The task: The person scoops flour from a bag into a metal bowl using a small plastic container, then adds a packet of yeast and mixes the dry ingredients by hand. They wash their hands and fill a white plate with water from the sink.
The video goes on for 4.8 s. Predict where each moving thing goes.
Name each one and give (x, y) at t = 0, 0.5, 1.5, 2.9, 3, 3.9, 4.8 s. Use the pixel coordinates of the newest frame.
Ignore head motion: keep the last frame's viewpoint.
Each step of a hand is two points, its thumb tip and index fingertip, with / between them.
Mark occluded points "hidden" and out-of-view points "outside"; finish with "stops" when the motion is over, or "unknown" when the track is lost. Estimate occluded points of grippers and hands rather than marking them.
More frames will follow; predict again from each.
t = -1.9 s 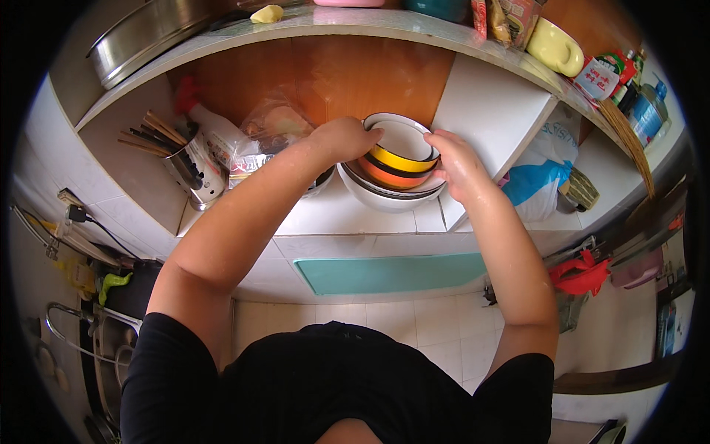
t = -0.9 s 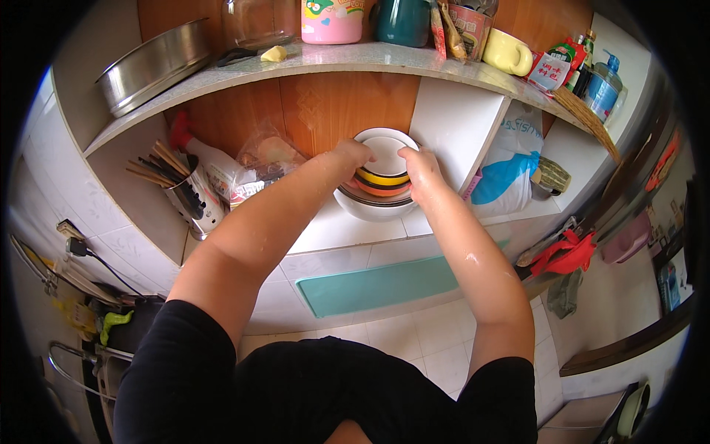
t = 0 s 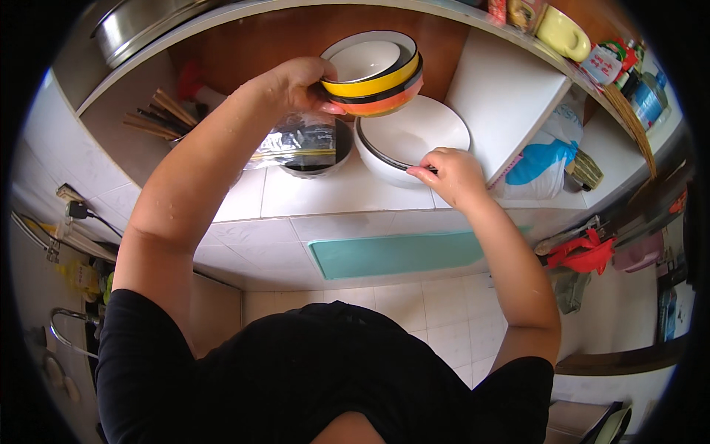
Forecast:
large white bowl with dark rim: (414, 133) (402, 139) (495, 234) (136, 362) (137, 373) (142, 365) (150, 362)
stack of yellow, orange and white bowls: (372, 74) (317, 75) (412, 132) hidden hidden hidden hidden
left hand: (337, 80)/(343, 90) (286, 84)/(295, 92) (389, 128)/(382, 127) (140, 391)/(147, 371) (139, 398)/(144, 380) (150, 386)/(154, 384) (158, 383)/(160, 380)
right hand: (415, 167)/(430, 161) (435, 114)/(458, 133) (558, 331)/(549, 288) (121, 330)/(123, 330) (118, 343)/(124, 342) (142, 351)/(149, 353) (150, 346)/(156, 346)

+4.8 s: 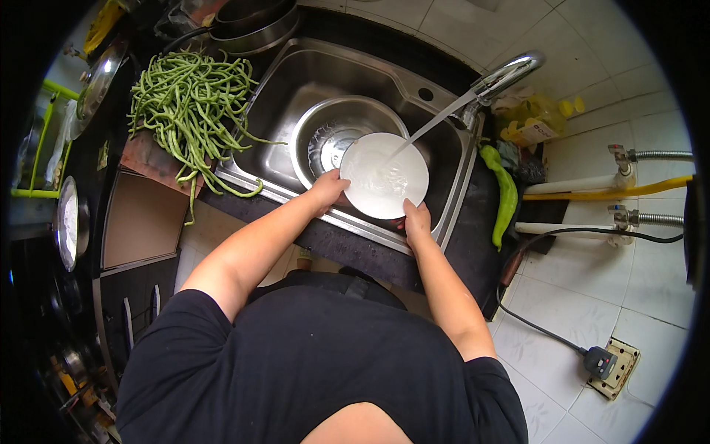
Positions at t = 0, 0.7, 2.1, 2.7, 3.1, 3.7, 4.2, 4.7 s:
large white bowl with dark rim: (384, 175) (383, 174) (381, 174) (382, 173) (382, 173) (384, 170) (387, 164) (378, 160)
right hand: (407, 199)/(402, 200) (406, 198)/(403, 203) (406, 197)/(402, 205) (405, 196)/(402, 204) (405, 197)/(402, 203) (414, 194)/(408, 191) (429, 182)/(418, 185) (454, 144)/(443, 144)

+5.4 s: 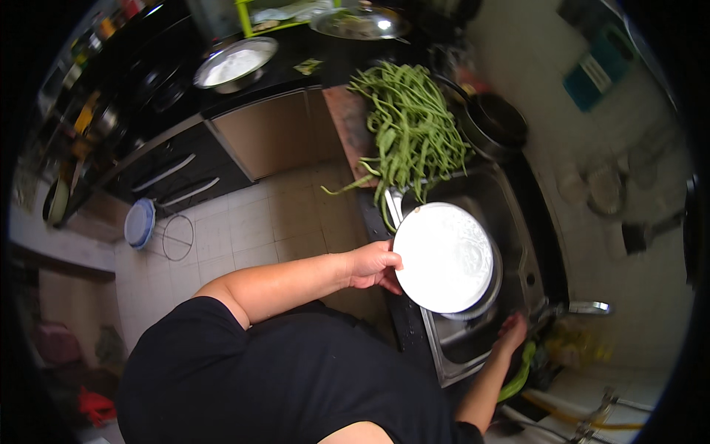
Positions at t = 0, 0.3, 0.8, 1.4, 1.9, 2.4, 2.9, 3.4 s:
large white bowl with dark rim: (443, 258) (385, 217) (256, 155) (195, 129) (181, 105) (176, 97) (188, 92) (199, 87)
metal bowl of flour: (236, 64) (236, 64) (236, 64) (236, 64) (239, 70) (260, 72) (278, 72) (283, 74)
left hand: (403, 267)/(419, 254) (346, 233)/(364, 224) (230, 182)/(247, 174) (175, 152)/(185, 146) (163, 124)/(171, 122) (158, 112)/(167, 110) (171, 108)/(179, 106) (185, 102)/(192, 100)
right hand: (520, 315)/(515, 313) (478, 286)/(472, 286) (330, 152)/(326, 153) (286, 97)/(284, 101) (281, 67)/(279, 74) (305, 66)/(306, 71) (322, 68)/(321, 73) (327, 65)/(329, 69)

